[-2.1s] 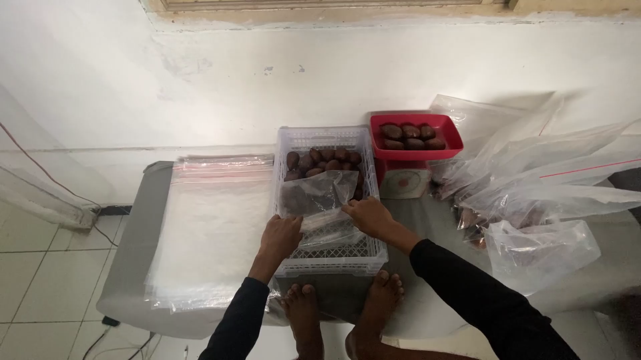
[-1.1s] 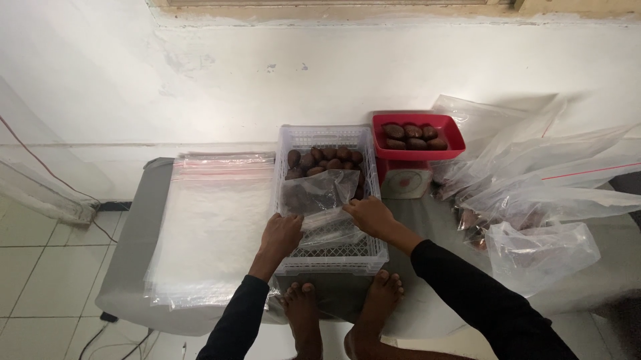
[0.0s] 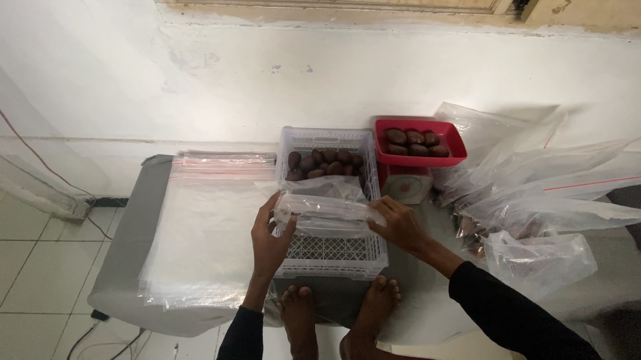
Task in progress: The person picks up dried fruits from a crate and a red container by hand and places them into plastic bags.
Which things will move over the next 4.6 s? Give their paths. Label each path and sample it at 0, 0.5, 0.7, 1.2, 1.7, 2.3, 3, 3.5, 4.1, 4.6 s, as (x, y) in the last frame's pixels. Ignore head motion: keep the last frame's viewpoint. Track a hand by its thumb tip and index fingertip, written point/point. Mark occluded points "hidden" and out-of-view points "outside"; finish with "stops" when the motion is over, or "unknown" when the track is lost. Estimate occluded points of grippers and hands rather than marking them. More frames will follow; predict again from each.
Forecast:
clear plastic zip bag: (327, 205) (324, 193) (323, 188) (323, 189) (326, 216) (329, 225) (327, 215) (338, 208) (342, 204) (326, 206)
left hand: (295, 218)/(280, 194) (281, 219)/(272, 206) (281, 217)/(273, 203) (282, 217)/(276, 201) (268, 223)/(273, 219) (258, 214)/(265, 224) (287, 220)/(276, 209) (296, 245)/(283, 221) (301, 241)/(291, 202) (282, 220)/(278, 204)
right hand: (366, 218)/(369, 208) (381, 198)/(379, 185) (380, 195)/(381, 182) (383, 193)/(384, 177) (383, 201)/(372, 194) (395, 204)/(399, 210) (369, 224)/(371, 211) (379, 227)/(375, 195) (382, 229)/(394, 185) (379, 205)/(376, 194)

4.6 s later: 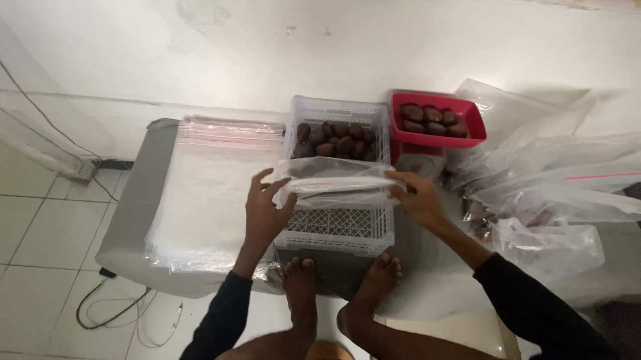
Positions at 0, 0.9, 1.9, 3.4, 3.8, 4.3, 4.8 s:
clear plastic zip bag: (338, 183) (336, 181) (356, 197) (350, 195) (363, 193) (365, 200) (360, 202)
brown oval fruit: (413, 126) (413, 126) (413, 126) (376, 121) (322, 191) (324, 205) hidden
left hand: (292, 194)/(289, 178) (298, 193)/(305, 165) (317, 219)/(331, 186) (308, 211)/(322, 183) (313, 211)/(321, 181) (318, 217)/(322, 184) (314, 221)/(321, 186)
right hand: (392, 185)/(390, 173) (399, 182)/(366, 175) (438, 122)/(440, 112) (386, 115)/(375, 126) (324, 190)/(328, 193) (318, 213)/(323, 207) (320, 217)/(325, 208)

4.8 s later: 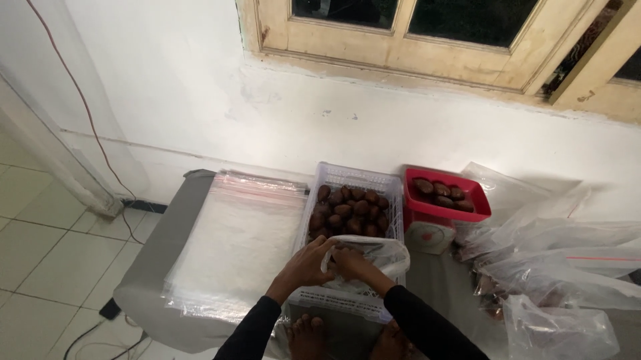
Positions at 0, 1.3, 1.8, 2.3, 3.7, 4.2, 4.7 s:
clear plastic zip bag: (375, 259) (363, 259) (364, 257) (363, 257) (367, 255) (366, 257) (360, 261)
brown oval fruit: (424, 186) (424, 186) (423, 184) (429, 178) (334, 270) (334, 270) hidden
right hand: (332, 273)/(337, 265) (378, 215)/(379, 217) (421, 190)/(436, 181) (410, 180)/(436, 180) (336, 282)/(342, 269) (332, 281)/(343, 275) (391, 218)/(392, 227)

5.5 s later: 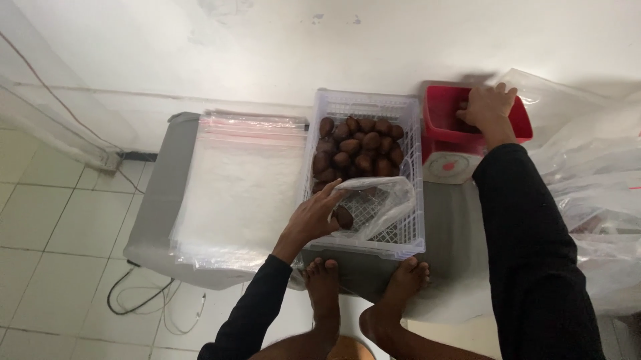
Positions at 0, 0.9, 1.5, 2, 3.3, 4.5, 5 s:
brown oval fruit: (468, 107) (350, 208) (350, 202) (347, 204) hidden hidden hidden
brown oval fruit: (471, 125) (471, 125) (471, 125) (471, 125) (473, 114) (360, 218) (356, 218)
right hand: (457, 114)/(478, 104) (351, 213)/(361, 209) (358, 215)/(356, 198) (349, 215)/(360, 211) (456, 112)/(487, 98) (364, 229)/(360, 214) (357, 227)/(352, 204)

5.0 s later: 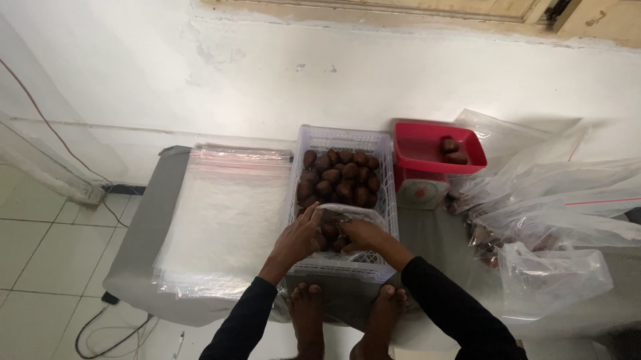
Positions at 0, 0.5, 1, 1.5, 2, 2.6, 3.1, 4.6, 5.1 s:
brown oval fruit: (450, 145) (450, 145) (451, 142) (451, 146) (407, 146) (334, 225) (335, 224) hidden hidden
brown oval fruit: (456, 158) (456, 158) (456, 158) (456, 158) (456, 158) (456, 158) (456, 158) (459, 158) (451, 132)
left hand: (312, 242)/(322, 211) (319, 236)/(326, 219) (317, 233)/(322, 215) (314, 236)/(319, 226) (314, 235)/(321, 219) (316, 233)/(326, 215) stops
right hand: (342, 251)/(336, 229) (381, 183)/(379, 189) (441, 150)/(460, 137) (438, 148)/(459, 135) (387, 159)/(408, 140) (335, 231)/(346, 223) (334, 229)/(349, 228) (444, 161)/(463, 149) (440, 148)/(461, 135)

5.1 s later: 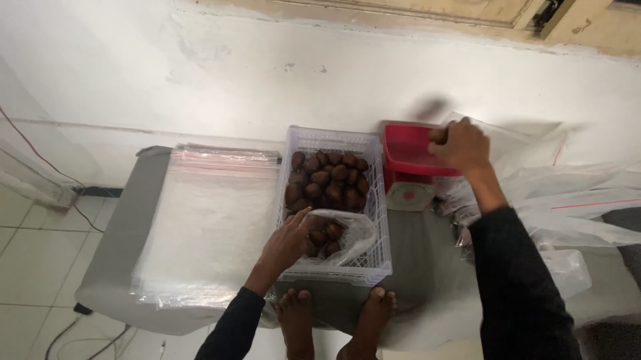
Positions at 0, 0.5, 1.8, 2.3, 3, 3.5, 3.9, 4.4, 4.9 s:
brown oval fruit: (440, 135) (331, 235) (332, 230) hidden hidden hidden hidden hidden hidden
left hand: (299, 238)/(316, 220) (300, 235)/(314, 216) (301, 239)/(314, 215) (292, 233)/(298, 213) (304, 238)/(293, 216) (310, 243)/(296, 229) (300, 241)/(297, 222) (286, 234)/(284, 222) (302, 234)/(285, 239)
right hand: (429, 151)/(450, 139) (327, 247)/(331, 233) (340, 237)/(333, 226) (361, 230)/(365, 208) (351, 222)/(359, 212) (364, 233)/(364, 231) (367, 232)/(373, 230) (385, 236)/(387, 228) (372, 232)/(388, 242)

